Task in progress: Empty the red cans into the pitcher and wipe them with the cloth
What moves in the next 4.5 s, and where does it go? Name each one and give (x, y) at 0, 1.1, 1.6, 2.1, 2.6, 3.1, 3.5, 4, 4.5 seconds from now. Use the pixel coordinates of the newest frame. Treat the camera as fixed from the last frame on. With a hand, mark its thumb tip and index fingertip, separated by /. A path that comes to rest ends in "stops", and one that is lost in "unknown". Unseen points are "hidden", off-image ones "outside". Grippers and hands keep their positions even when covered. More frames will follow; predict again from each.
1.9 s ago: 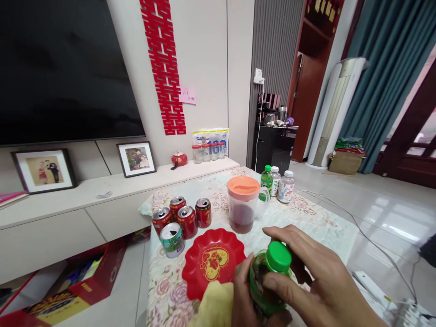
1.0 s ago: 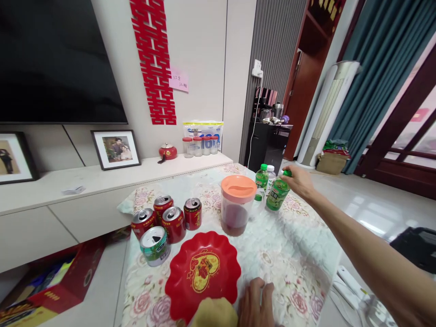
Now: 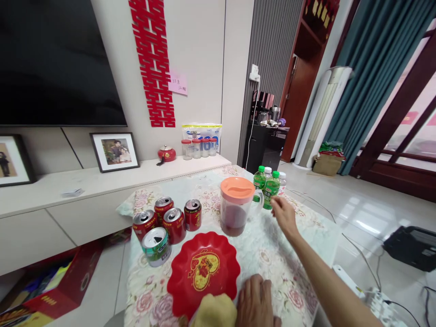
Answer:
yellow cloth: (215, 312) (215, 312) outside outside (276, 245) (275, 265) stops
red can with dark rim: (193, 215) (193, 215) (193, 215) (193, 215) (193, 215) (193, 215) (193, 215) (201, 204) (208, 249)
left hand: (269, 324)/(269, 286) (264, 305)/(270, 284) outside/(218, 276) outside (264, 261)/(270, 246) (220, 232)/(225, 214) (199, 212)/(196, 198) (202, 209)/(200, 194) (209, 251)/(201, 227)
right hand: (268, 198)/(270, 197) (256, 229)/(254, 229) (256, 232)/(255, 229) (260, 227)/(260, 225) (285, 216)/(285, 213) (289, 216)/(288, 214) (285, 216)/(284, 214) (285, 216)/(285, 214) (271, 223)/(272, 223)

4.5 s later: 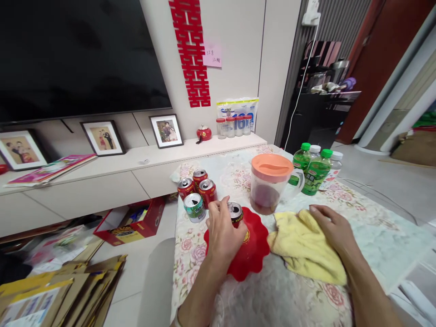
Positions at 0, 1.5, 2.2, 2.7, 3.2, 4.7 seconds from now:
clear pitcher with orange lid: (269, 183) (269, 184) (280, 189) (275, 197) (270, 206) (263, 207)
left hand: (236, 220)/(229, 198) (238, 226)/(224, 206) (242, 226)/(226, 207) (241, 225)/(227, 207) (240, 227)/(226, 205) (239, 230)/(228, 207)
right hand: (308, 208)/(310, 209) (295, 170)/(302, 185) (308, 165)/(325, 181) unknown

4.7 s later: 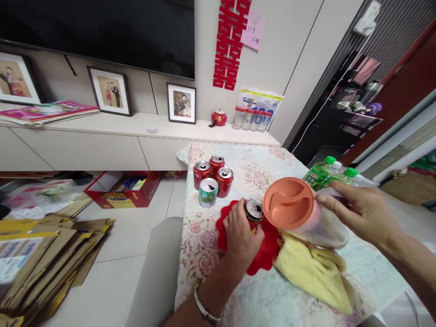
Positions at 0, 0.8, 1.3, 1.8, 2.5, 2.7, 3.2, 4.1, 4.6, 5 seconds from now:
right hand: (318, 197)/(331, 207) (316, 194)/(334, 203) (313, 194)/(329, 201) (310, 194)/(328, 200) stops

